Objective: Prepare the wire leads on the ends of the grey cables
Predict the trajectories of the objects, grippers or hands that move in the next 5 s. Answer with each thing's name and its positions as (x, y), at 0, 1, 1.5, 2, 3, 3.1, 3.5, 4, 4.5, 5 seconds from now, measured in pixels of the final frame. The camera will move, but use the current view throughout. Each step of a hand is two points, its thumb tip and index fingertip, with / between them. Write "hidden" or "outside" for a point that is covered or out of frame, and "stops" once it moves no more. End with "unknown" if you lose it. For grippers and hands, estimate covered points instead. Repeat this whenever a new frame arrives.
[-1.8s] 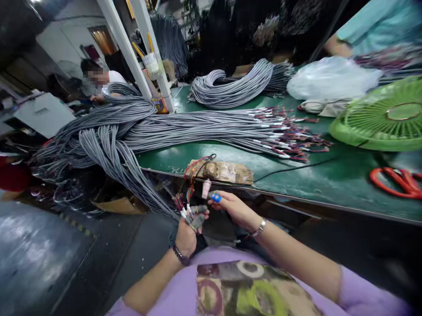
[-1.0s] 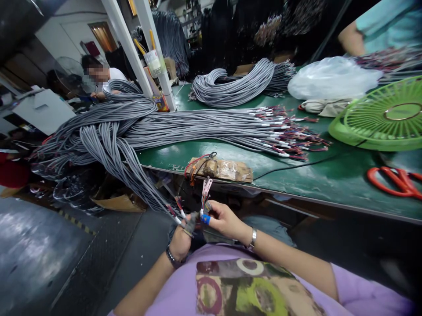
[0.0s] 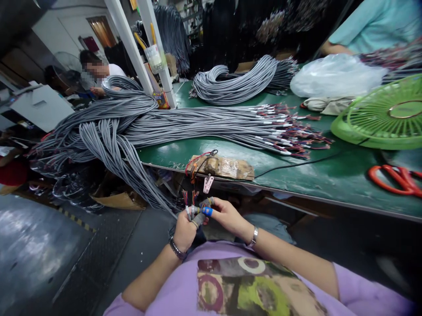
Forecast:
bunch of grey cables with coloured leads: (190, 212) (196, 211) (187, 208) (195, 210) (190, 210) (189, 210) (190, 209) (186, 208) (185, 208) (189, 196)
left hand: (207, 213)/(206, 216) (214, 215)/(209, 224) (203, 206)/(202, 215) (213, 216)/(211, 228) (206, 210)/(205, 220) (205, 209)/(205, 220) (205, 209)/(206, 221) (202, 206)/(203, 215) (201, 206)/(202, 217) (205, 202)/(203, 208)
right hand: (203, 210)/(204, 211) (205, 205)/(211, 209) (206, 203)/(210, 209) (200, 214)/(206, 214) (203, 207)/(207, 209) (203, 206)/(208, 208) (202, 205)/(207, 209) (202, 207)/(207, 208) (204, 206)/(208, 208) (212, 175)/(205, 186)

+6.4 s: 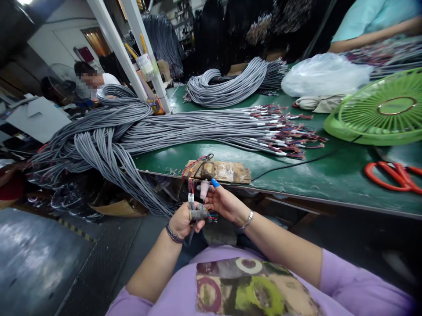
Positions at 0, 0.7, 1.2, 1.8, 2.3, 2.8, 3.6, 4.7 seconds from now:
bunch of grey cables with coloured leads: (192, 202) (190, 203) (188, 206) stops

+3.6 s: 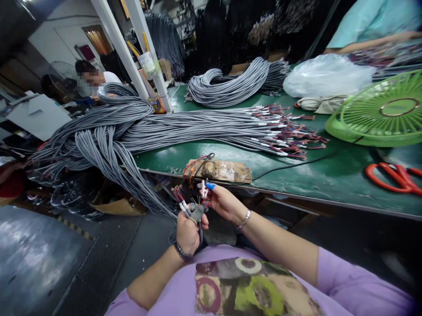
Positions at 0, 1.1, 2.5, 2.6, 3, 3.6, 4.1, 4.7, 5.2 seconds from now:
bunch of grey cables with coloured leads: (185, 208) (187, 206) (185, 206) (186, 206) (184, 208) (187, 206) (188, 207) (194, 214) (189, 211)
left hand: (203, 205)/(203, 216) (204, 205)/(202, 211) (202, 203)/(201, 209) (204, 203)/(203, 209) (202, 205)/(202, 213) (205, 205)/(205, 214) (207, 204)/(206, 215) (212, 214)/(211, 224) (206, 210)/(206, 216)
right hand: (206, 184)/(202, 187) (209, 177)/(202, 186) (207, 183)/(204, 186) (207, 183)/(204, 185) (210, 180)/(202, 186) (206, 181)/(201, 188) (207, 179)/(202, 188) (204, 210)/(211, 212) (211, 210)/(211, 206)

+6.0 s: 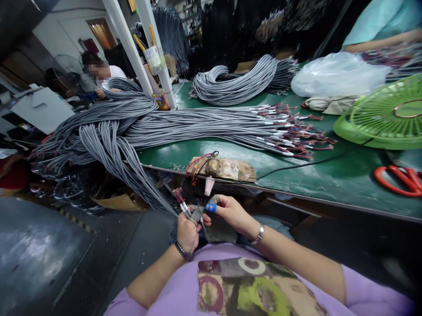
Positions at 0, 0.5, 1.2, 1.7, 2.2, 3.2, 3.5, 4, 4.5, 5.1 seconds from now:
bunch of grey cables with coloured leads: (185, 209) (189, 209) (185, 206) (190, 198) (191, 200) (190, 200) (190, 201) (187, 203) stops
left hand: (203, 208)/(203, 213) (206, 208)/(207, 217) (203, 205)/(204, 211) (208, 198)/(208, 204) (210, 200)/(209, 207) (209, 200)/(208, 206) (209, 201)/(209, 207) (207, 201)/(207, 207) stops
right hand: (206, 207)/(212, 209) (203, 203)/(207, 206) (219, 183)/(213, 194) (214, 178)/(205, 190) (214, 176)/(205, 185) (209, 176)/(203, 182) (213, 175)/(204, 183) (214, 178)/(206, 186) (212, 175)/(205, 183) (212, 179)/(206, 184)

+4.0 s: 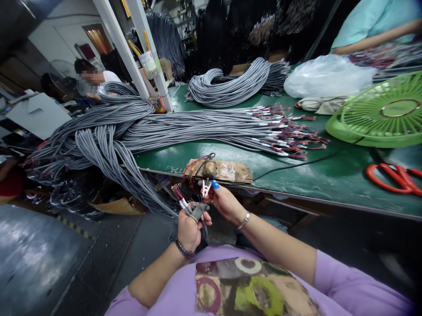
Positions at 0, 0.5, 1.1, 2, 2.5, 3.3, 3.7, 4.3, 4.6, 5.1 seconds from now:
left hand: (204, 204)/(205, 210) (205, 204)/(206, 209) (202, 204)/(203, 208) (201, 207)/(203, 215) (208, 213)/(208, 220) (203, 212)/(204, 218) (203, 211)/(203, 217) (204, 204)/(205, 208) stops
right hand: (211, 180)/(204, 189) (209, 177)/(203, 186) (209, 181)/(203, 187) (211, 209)/(207, 207) (206, 210)/(209, 211) (206, 204)/(210, 208) (203, 211)/(208, 211) (208, 180)/(202, 188) stops

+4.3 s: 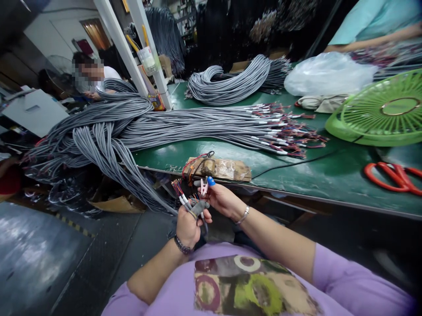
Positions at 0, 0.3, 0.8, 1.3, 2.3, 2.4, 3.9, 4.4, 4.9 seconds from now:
bunch of grey cables with coloured leads: (185, 202) (186, 201) (187, 201) (182, 207) (178, 211) (178, 211) (199, 219) (195, 213) (199, 216)
left hand: (203, 202)/(204, 206) (204, 201)/(205, 205) (206, 201)/(204, 206) (201, 204)/(201, 211) (197, 206)/(196, 203) (198, 206)/(195, 202) (216, 223)/(216, 222) (207, 215)/(207, 212) (216, 221)/(208, 221)
right hand: (206, 178)/(201, 186) (206, 176)/(203, 185) (205, 176)/(202, 185) (211, 181)/(205, 191) (204, 186)/(203, 193) (204, 185)/(205, 193) (203, 216)/(206, 214) (207, 214)/(210, 215) (203, 213)/(208, 213)

